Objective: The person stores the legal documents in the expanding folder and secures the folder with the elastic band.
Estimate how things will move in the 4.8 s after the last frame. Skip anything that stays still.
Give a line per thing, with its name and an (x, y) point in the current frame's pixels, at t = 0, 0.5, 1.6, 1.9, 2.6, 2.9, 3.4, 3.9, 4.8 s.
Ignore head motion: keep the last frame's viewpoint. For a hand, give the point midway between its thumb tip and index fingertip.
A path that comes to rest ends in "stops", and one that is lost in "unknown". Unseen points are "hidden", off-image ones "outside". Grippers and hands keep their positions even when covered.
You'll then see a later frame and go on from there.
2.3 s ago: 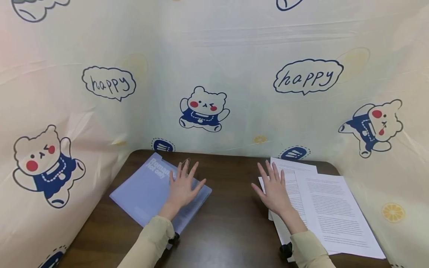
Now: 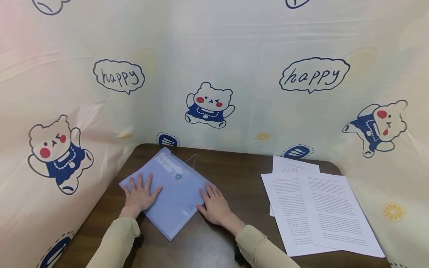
blue plastic expanding folder: (168, 191) (173, 195) (178, 203) (181, 205) (181, 210) (181, 213) (183, 213) (188, 212) (196, 213)
left hand: (148, 182) (154, 184) (162, 188) (164, 188) (173, 190) (175, 192) (180, 193) (187, 193) (193, 194)
right hand: (193, 199) (196, 205) (198, 221) (200, 227) (200, 245) (197, 253) (194, 262) (199, 266) outside

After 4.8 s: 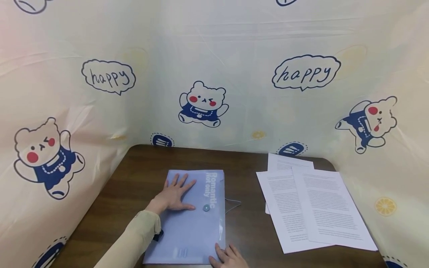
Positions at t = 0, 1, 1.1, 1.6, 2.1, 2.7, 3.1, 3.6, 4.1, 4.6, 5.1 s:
right hand: outside (210, 240) (210, 236) (211, 232) (212, 228) (212, 228) (212, 228) (213, 232) (214, 234) unknown

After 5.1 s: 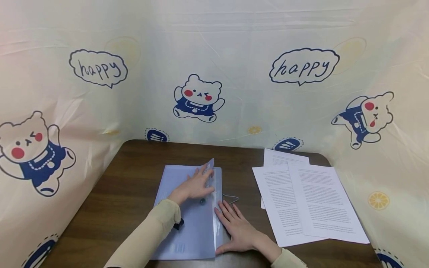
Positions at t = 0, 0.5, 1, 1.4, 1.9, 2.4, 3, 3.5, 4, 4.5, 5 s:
left hand: (207, 183) (205, 179) (200, 173) (193, 169) (187, 168) (179, 167) (171, 165) (167, 163) (165, 162) (169, 163) (169, 164)

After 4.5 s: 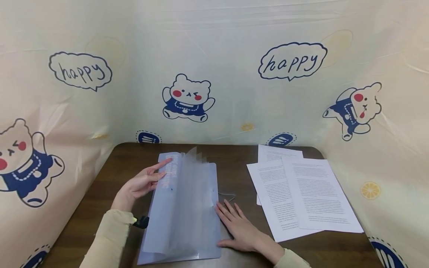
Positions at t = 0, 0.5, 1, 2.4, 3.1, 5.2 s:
right hand: (209, 226) (238, 205) (286, 187) (329, 192) (334, 190) unknown

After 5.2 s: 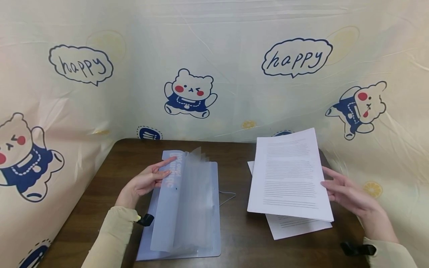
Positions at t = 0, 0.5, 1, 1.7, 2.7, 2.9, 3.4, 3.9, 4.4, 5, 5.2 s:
white printed document: hidden hidden (248, 192) (226, 197) (217, 192) (217, 192) (215, 188) (211, 192) (208, 191) (202, 194) (202, 193)

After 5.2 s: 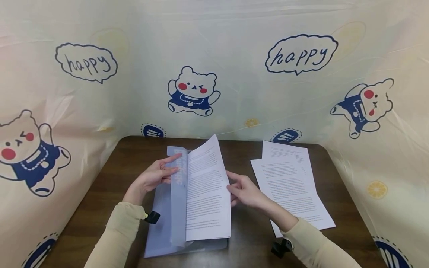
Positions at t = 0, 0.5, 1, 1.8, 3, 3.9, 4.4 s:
white printed document: (204, 191) (203, 193) (207, 193) (203, 195) (201, 200) (197, 200) (197, 200)
left hand: (172, 162) (173, 162) (175, 163) (174, 164) (184, 165) (181, 168) (180, 167)
right hand: (218, 180) (216, 186) (218, 187) (211, 184) (202, 182) (215, 180) (251, 179)

